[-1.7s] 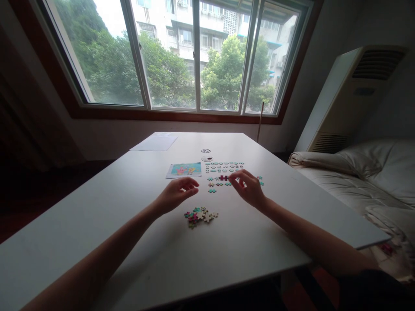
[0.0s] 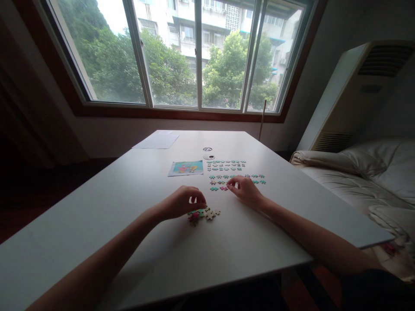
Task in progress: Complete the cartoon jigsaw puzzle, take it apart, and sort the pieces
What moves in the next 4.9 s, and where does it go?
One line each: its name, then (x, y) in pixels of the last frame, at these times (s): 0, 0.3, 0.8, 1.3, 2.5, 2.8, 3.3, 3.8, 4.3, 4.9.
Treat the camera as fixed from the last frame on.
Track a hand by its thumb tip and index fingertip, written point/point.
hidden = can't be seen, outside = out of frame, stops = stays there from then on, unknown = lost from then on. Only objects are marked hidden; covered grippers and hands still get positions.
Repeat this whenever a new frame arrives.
dark green jigsaw edge piece: (205, 208) (210, 192) (212, 192) (227, 173) (245, 164) stops
teal jigsaw piece: hidden hidden hidden hidden (212, 210) (212, 210) (216, 210) (215, 199) (213, 194) (215, 190)
left hand: (206, 206)/(206, 207) (209, 194)/(210, 193) (210, 196)/(211, 194) (201, 191)/(200, 191) (192, 187)/(193, 189) (197, 193)/(197, 195) (203, 200)/(204, 203) (214, 205)/(213, 200) (210, 200)/(211, 196) (208, 197)/(209, 191)
right hand: (229, 186)/(228, 187) (219, 196)/(217, 193) (220, 194)/(218, 194) (234, 177)/(232, 176) (248, 165)/(248, 165) (239, 167)/(238, 167) (220, 212)/(217, 209) (222, 201)/(220, 201) (220, 203)/(216, 194) (224, 192)/(222, 192)

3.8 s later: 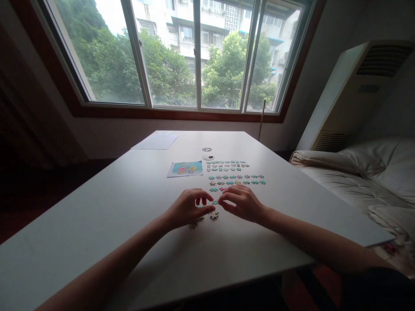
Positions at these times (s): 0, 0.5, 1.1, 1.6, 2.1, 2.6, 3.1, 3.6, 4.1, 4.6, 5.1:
teal jigsaw piece: (215, 202) (213, 196) (215, 193) (231, 176) (229, 179) (232, 189) stops
multicolored jigsaw piece: hidden hidden (215, 216) (215, 216) (215, 216) (213, 216) (213, 215) (212, 191) (216, 191) (233, 172) (233, 172)
left hand: (214, 208)/(213, 203) (210, 202)/(211, 199) (208, 200)/(209, 194) (202, 194)/(201, 196) (208, 209)/(208, 205) (211, 222)/(213, 215) (211, 217)/(211, 216) (212, 195)/(211, 198) (215, 195)/(215, 200) (212, 218)/(213, 214) (213, 224)/(214, 219)
right hand: (223, 204)/(220, 204) (221, 206)/(217, 197) (224, 195)/(222, 194) (240, 180)/(237, 178) (236, 182)/(235, 181) (238, 188)/(236, 189) (238, 188)/(237, 189) (223, 200)/(222, 198) (223, 194)/(222, 194) (240, 176)/(238, 176) (240, 176)/(239, 175)

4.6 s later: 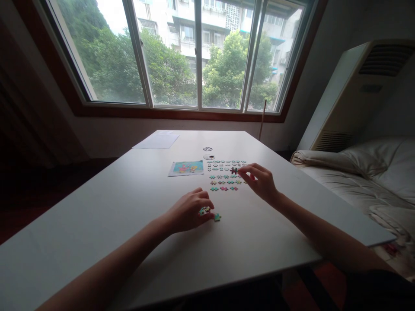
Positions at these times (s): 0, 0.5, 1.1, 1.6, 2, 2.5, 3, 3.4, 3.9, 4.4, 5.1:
multicolored jigsaw piece: (234, 170) (234, 170) (243, 188) hidden hidden hidden hidden hidden (243, 189) stops
green jigsaw edge piece: (217, 218) (217, 218) (217, 216) (218, 217) (213, 204) (214, 199) (216, 200) (228, 180) (236, 173) (248, 165) (248, 169)
left hand: (213, 216)/(215, 212) (215, 221)/(216, 217) (216, 219)/(217, 216) (215, 220)/(216, 217) (212, 207)/(212, 203) (213, 202)/(213, 198) (215, 202)/(215, 198) (208, 198)/(209, 193) (195, 202)/(199, 204) (190, 223)/(191, 214) (202, 217)/(202, 212)
right hand: (241, 175)/(240, 174) (242, 174)/(240, 174) (247, 188)/(247, 189) (241, 190)/(239, 190) (228, 203)/(224, 200) (222, 206)/(218, 196) (222, 204)/(218, 197) (234, 187)/(230, 179) (241, 179)/(237, 172) (249, 169)/(248, 167) (248, 171)/(249, 169)

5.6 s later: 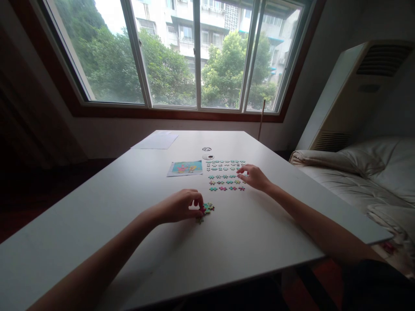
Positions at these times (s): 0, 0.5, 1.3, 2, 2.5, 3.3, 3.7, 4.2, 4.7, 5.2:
magenta jigsaw piece: (201, 213) (214, 195) (224, 182) (229, 177) (251, 186) stops
green patterned jigsaw piece: hidden hidden hidden (208, 207) (208, 207) (208, 206) (208, 205) (212, 201) (213, 196) (219, 187)
left hand: (202, 212)/(202, 211) (214, 194)/(210, 198) (208, 199)/(206, 199) (202, 202)/(200, 204) (208, 213)/(209, 207) (206, 214)/(209, 206) (208, 210)/(210, 204) (211, 201)/(212, 199) (215, 198)/(211, 196) (210, 195)/(208, 194)
right hand: (239, 175)/(238, 174) (220, 200)/(218, 199) (231, 184)/(229, 185) (236, 180)/(235, 180) (254, 188)/(255, 188) (246, 191)/(245, 191) (225, 203)/(223, 204) (219, 204)/(217, 200) (217, 203)/(217, 195) (225, 194)/(222, 187)

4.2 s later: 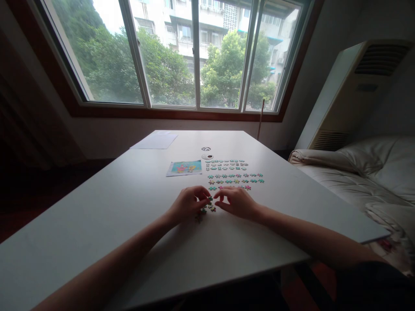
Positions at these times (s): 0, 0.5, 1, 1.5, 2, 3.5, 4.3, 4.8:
green patterned jigsaw piece: (210, 200) (211, 195) (217, 186) (229, 174) (238, 164) (249, 169) stops
yellow-green jigsaw edge piece: (199, 220) (199, 220) (199, 220) (199, 220) (199, 220) (194, 218) (205, 194) (211, 198)
left hand: (210, 201)/(210, 199) (213, 197)/(209, 195) (208, 195)/(206, 193) (196, 214)/(193, 216) (195, 223)/(194, 221) (191, 222)/(201, 221) (206, 198)/(207, 196) (212, 198)/(207, 198)
right hand: (218, 203)/(216, 199) (216, 202)/(216, 194) (223, 193)/(221, 186) (233, 181)/(232, 174) (241, 169)/(241, 163) (234, 185)/(232, 185) (219, 204)/(216, 205) (218, 200)/(218, 198)

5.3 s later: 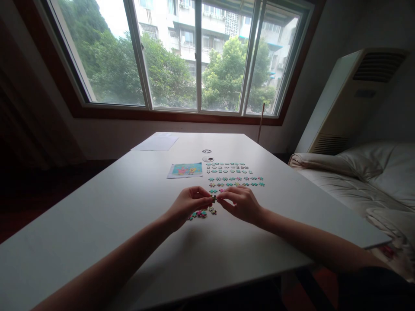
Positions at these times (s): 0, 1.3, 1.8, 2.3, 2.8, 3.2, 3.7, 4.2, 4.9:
yellow-green jigsaw edge piece: (214, 199) (236, 172) (254, 166) stops
olive and cream jigsaw piece: (213, 211) (213, 211) (213, 211) (213, 211) (213, 211) (217, 212) (220, 211) (218, 211) (217, 200)
left hand: (214, 199)/(209, 198) (203, 197)/(202, 198) (198, 193)/(197, 194) (197, 194)/(197, 196) (201, 212)/(202, 208) (205, 217)/(209, 209) (207, 217)/(212, 211) (215, 212)/(216, 212) (213, 202)/(212, 206)
right hand: (221, 202)/(218, 199) (242, 175)/(240, 173) (256, 166)/(257, 166) (256, 169)/(256, 169) (237, 186)/(235, 186) (222, 219)/(217, 214) (226, 213)/(222, 212) (225, 212)/(223, 212) (225, 204)/(224, 201)

